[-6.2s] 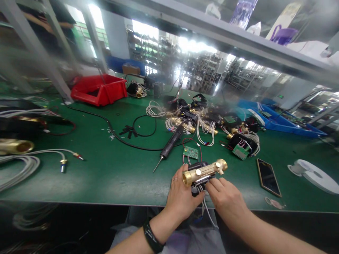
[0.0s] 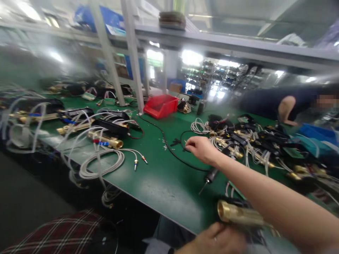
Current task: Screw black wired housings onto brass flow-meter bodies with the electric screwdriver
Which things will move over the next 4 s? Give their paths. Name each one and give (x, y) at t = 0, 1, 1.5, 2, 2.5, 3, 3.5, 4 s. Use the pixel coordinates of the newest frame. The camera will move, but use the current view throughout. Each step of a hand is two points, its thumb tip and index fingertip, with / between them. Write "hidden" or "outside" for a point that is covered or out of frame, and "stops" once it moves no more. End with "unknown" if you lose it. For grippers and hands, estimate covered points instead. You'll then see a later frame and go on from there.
brass flow meter with black wired housing: (241, 215) (248, 216) (244, 216) (247, 214) (242, 214) stops
black electric screwdriver: (212, 174) (212, 174) (220, 167) (282, 159) outside outside outside outside
left hand: (235, 252)/(242, 243) (235, 251)/(243, 244) (243, 246)/(253, 240) (243, 246)/(253, 238) (241, 248)/(254, 243) (239, 247)/(253, 242) stops
right hand: (189, 149)/(188, 151) (249, 243)/(243, 240) (221, 154)/(224, 162) (276, 148)/(272, 144) (324, 229)/(333, 211) (312, 225)/(322, 209) (312, 230)/(320, 212) (309, 221)/(315, 203)

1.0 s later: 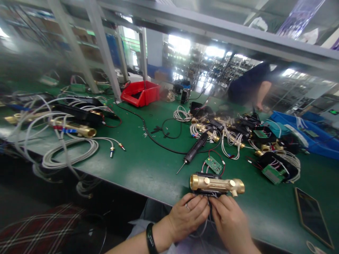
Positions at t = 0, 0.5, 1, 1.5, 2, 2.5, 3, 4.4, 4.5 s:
black electric screwdriver: (195, 150) (195, 148) (234, 131) (294, 183) (286, 181) (282, 182) (278, 176) (276, 166) (280, 167)
left hand: (202, 214)/(209, 208) (209, 209)/(216, 203) (209, 209)/(217, 202) (207, 211)/(217, 205) (206, 210)/(217, 205) stops
right hand: (213, 205)/(209, 204) (197, 137)/(199, 144) (233, 124)/(233, 122) (253, 178)/(261, 165) (247, 178)/(255, 165) (246, 180)/(253, 166) (246, 175)/(252, 162) (244, 168)/(250, 157) (246, 169)/(252, 158)

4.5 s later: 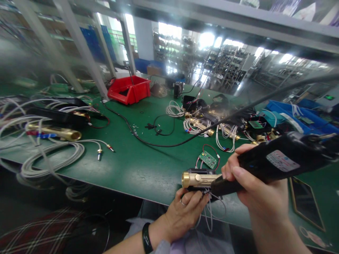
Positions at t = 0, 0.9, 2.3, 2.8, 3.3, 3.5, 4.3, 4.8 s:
black electric screwdriver: (268, 162) (266, 169) (262, 180) (253, 180) (246, 180) (245, 172) (274, 178) (233, 160)
left hand: (199, 206)/(209, 198) (199, 205)/(209, 199) (199, 215)/(209, 206) (137, 134)/(136, 134) (146, 131)/(144, 131) (152, 151)/(154, 151) (194, 220)/(183, 206) (189, 208)/(196, 201)
right hand: (234, 166)/(240, 153) (232, 171)/(239, 156) (227, 198)/(226, 165) unknown

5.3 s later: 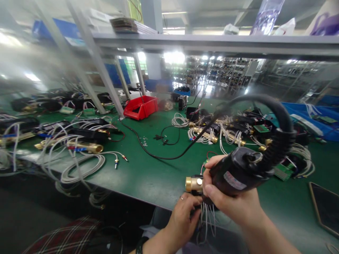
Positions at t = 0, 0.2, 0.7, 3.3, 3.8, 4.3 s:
black electric screwdriver: (234, 174) (240, 178) (241, 165) (225, 154) (214, 148) (188, 150)
brass flow meter with black wired housing: (287, 168) (287, 168) (287, 168) (287, 168) (287, 168) (287, 157)
right hand: (205, 185)/(207, 172) (203, 183)/(206, 171) (233, 178)/(224, 156) unknown

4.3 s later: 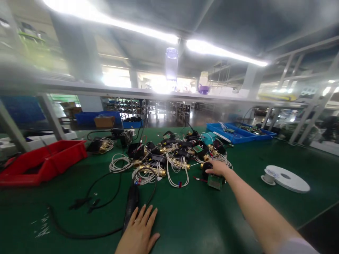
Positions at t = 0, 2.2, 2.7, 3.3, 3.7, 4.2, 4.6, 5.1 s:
black electric screwdriver: (131, 205) (116, 220) stops
brass flow meter with black wired housing: (214, 174) outside outside (159, 252) (163, 249) (168, 244) (166, 245) (164, 245)
left hand: (153, 233)/(158, 212) outside/(146, 219) outside/(158, 238) (166, 248)/(167, 253) (169, 248)/(169, 251) (171, 253)/outside (168, 246)/(170, 251) (157, 248)/(160, 245)
right hand: (207, 158)/(207, 160) (151, 207)/(155, 207) (149, 197)/(156, 198) (146, 217)/(150, 214) (159, 209)/(164, 206) (167, 202)/(170, 201) (165, 200)/(168, 201) (163, 202)/(166, 202)

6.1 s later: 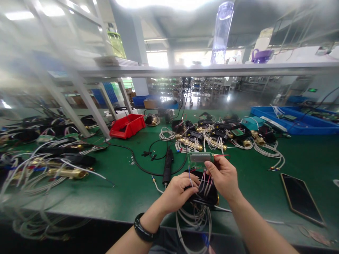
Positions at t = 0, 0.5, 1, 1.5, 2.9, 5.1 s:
brass flow meter with black wired housing: (204, 190) (203, 188) (203, 191) (202, 192) (199, 196) (228, 208)
left hand: (198, 189)/(201, 192) (200, 191)/(195, 178) (195, 196)/(199, 186) (200, 196)/(202, 197) (190, 209)/(182, 190) (218, 193)/(223, 192)
right hand: (206, 162)/(208, 162) (206, 156)/(207, 159) (204, 160)/(206, 166) (199, 163)/(200, 165) (205, 174)/(205, 180) (257, 206)/(249, 195)

